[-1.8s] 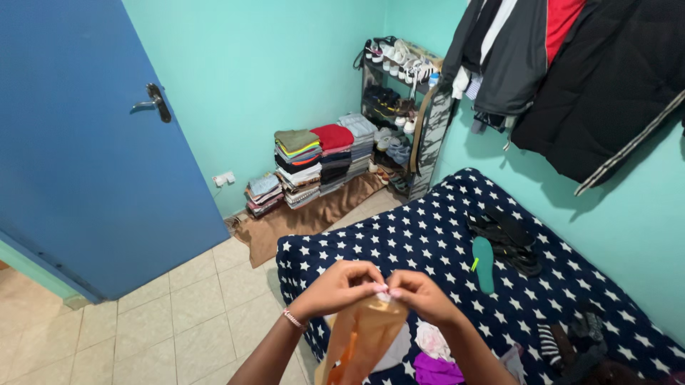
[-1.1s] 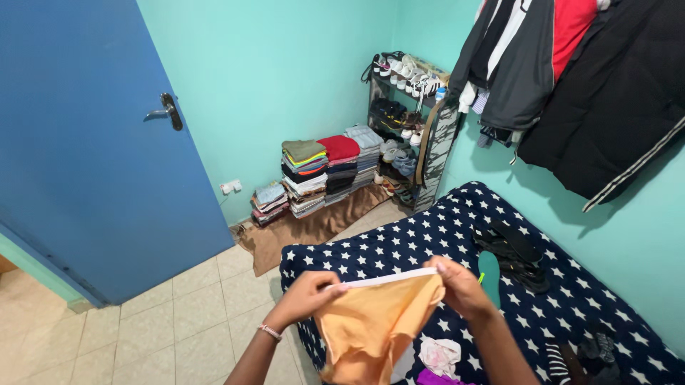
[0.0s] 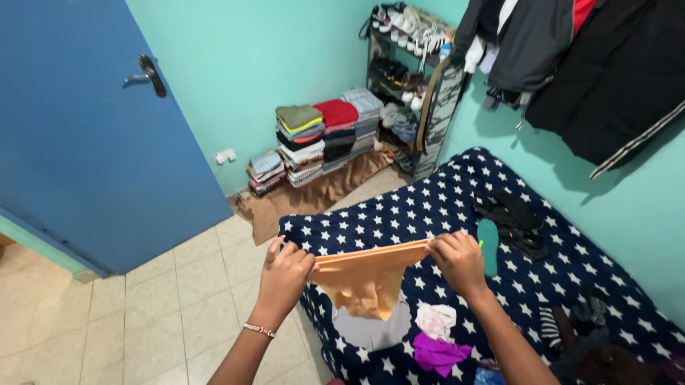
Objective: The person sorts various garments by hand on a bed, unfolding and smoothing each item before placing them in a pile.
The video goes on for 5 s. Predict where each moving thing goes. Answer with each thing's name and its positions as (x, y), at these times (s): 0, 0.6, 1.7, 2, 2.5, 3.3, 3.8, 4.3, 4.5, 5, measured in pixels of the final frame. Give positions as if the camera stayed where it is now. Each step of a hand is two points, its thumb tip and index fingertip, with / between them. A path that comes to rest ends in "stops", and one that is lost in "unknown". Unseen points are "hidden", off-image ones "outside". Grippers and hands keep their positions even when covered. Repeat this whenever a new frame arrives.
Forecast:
orange underwear with white waistband: (367, 278) (364, 308) (354, 320) (354, 317) (359, 306) stops
pale pink lace underwear: (436, 321) (436, 321) (436, 321) (436, 321) (436, 321) (421, 329) (389, 336) (390, 305) (398, 297) (419, 317)
left hand: (318, 265)/(309, 268) (331, 313)/(327, 308) (318, 287)/(316, 289) (317, 286)/(315, 288) (329, 290)/(318, 279) (377, 337)/(370, 321) (396, 328)/(396, 311) (347, 277)/(347, 273) (343, 258)/(346, 249) (410, 310)/(407, 312)
right hand: (428, 248)/(433, 247) (412, 311)/(413, 305) (376, 281)/(377, 283) (374, 277)/(376, 278) (365, 300)/(373, 290) (414, 332)/(421, 326) (416, 324)/(405, 322) (440, 315)/(439, 319) (449, 302)/(447, 303) (434, 271)/(428, 265)

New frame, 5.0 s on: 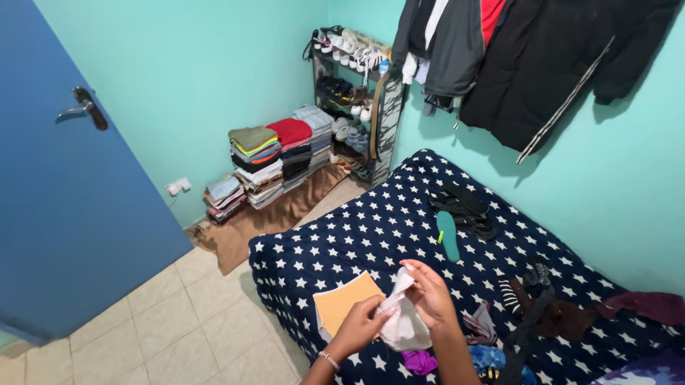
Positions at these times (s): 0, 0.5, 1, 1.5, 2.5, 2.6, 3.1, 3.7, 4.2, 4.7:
pale pink lace underwear: (404, 315) (355, 330) (347, 311) (346, 306) (377, 321) (381, 333) (366, 320) (368, 301) (362, 305) (355, 309)
left hand: (393, 310)/(391, 313) (379, 285)/(378, 297) (299, 253)/(302, 264) (300, 289)/(302, 273) (361, 286)/(358, 291) (363, 295)/(365, 296) (328, 279)/(316, 282) (313, 274)/(304, 283) (312, 288)/(303, 289) (291, 305)/(287, 306)
right hand: (410, 268)/(403, 263) (389, 291)/(376, 294) (380, 296)/(382, 303) (398, 285)/(405, 285) (390, 285)/(386, 284) (387, 289)/(384, 288) (411, 287)/(420, 295) (433, 252)/(429, 260) (433, 274)/(432, 266) (423, 289)/(426, 284)

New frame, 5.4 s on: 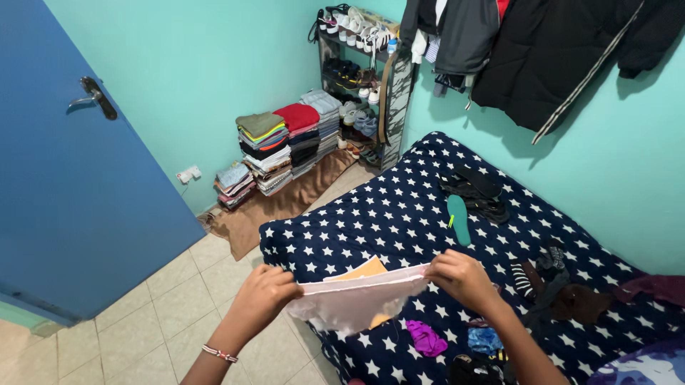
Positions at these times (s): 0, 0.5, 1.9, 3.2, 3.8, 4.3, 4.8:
pale pink lace underwear: (356, 299) (370, 291) (353, 313) (352, 302) stops
purple underwear: (426, 338) (426, 338) (426, 338) (426, 338) (386, 324) (382, 299) (398, 292)
left hand: (295, 296)/(296, 295) (313, 300)/(300, 297) (307, 302)/(307, 304) (302, 291)/(293, 291) (363, 306)/(362, 303) (357, 285)/(361, 288) (376, 284)/(370, 283)
right hand: (429, 279)/(428, 273) (431, 271)/(430, 255) (390, 283)/(390, 285) (385, 280)/(388, 278) (393, 314)/(387, 312) (404, 298)/(398, 298) (419, 276)/(405, 273)

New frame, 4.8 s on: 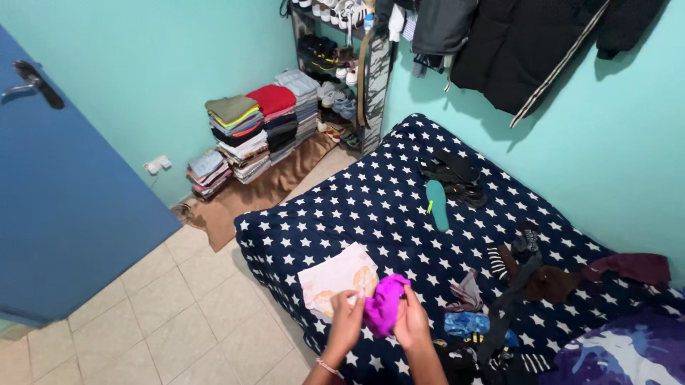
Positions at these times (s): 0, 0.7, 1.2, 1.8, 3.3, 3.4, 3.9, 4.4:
purple underwear: (385, 304) (372, 279) (349, 273) (354, 273) (354, 288) (357, 280) (334, 314) (335, 302)
left hand: (361, 297)/(354, 294) (319, 272)/(330, 278) (341, 260)/(337, 244) (328, 268)/(330, 261) (316, 277)/(339, 288) (336, 284)/(343, 287) (354, 300)/(349, 301) (282, 310)/(279, 298)
right hand: (408, 285)/(393, 282) (447, 270)/(436, 273) (353, 299)/(360, 273) (356, 259)/(346, 267) (355, 303)/(344, 268) (353, 306)/(341, 269) (369, 277)/(357, 278) (369, 281)/(375, 285)

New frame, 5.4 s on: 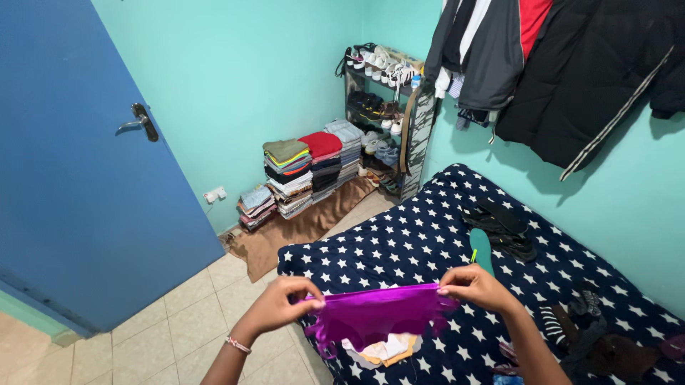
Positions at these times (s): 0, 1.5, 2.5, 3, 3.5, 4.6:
purple underwear: (377, 315) (369, 320) (366, 313) (365, 335) (354, 331) (349, 326)
left hand: (318, 305)/(315, 306) (316, 317)/(306, 314) (316, 305)/(309, 304) (328, 363)/(326, 365) (322, 338)/(320, 340) (340, 343)/(327, 341)
right hand: (441, 290)/(440, 293) (442, 292)/(446, 291) (430, 280)/(432, 278) (421, 333)/(422, 331) (386, 302)/(386, 302) (374, 320)/(380, 313)

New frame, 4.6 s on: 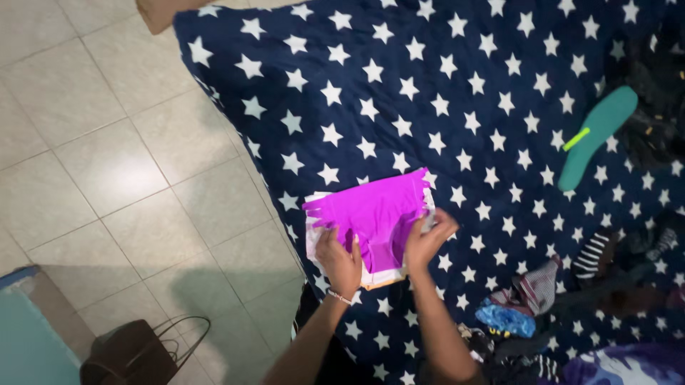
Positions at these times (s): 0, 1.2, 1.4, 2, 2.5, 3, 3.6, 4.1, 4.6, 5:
black garment with white trim: (476, 348) (476, 348) (476, 348) (476, 348) (479, 370) outside outside outside outside outside
left hand: (357, 239)/(337, 227) (365, 236)/(349, 216) (377, 219)/(370, 193) (373, 247)/(361, 222) (444, 371)/(433, 334) outside/(433, 363) outside outside outside outside
right hand: (421, 218)/(435, 213) (425, 214)/(437, 201) (415, 185)/(437, 172) (427, 221)/(443, 201) (458, 361)/(491, 363) outside outside outside outside outside

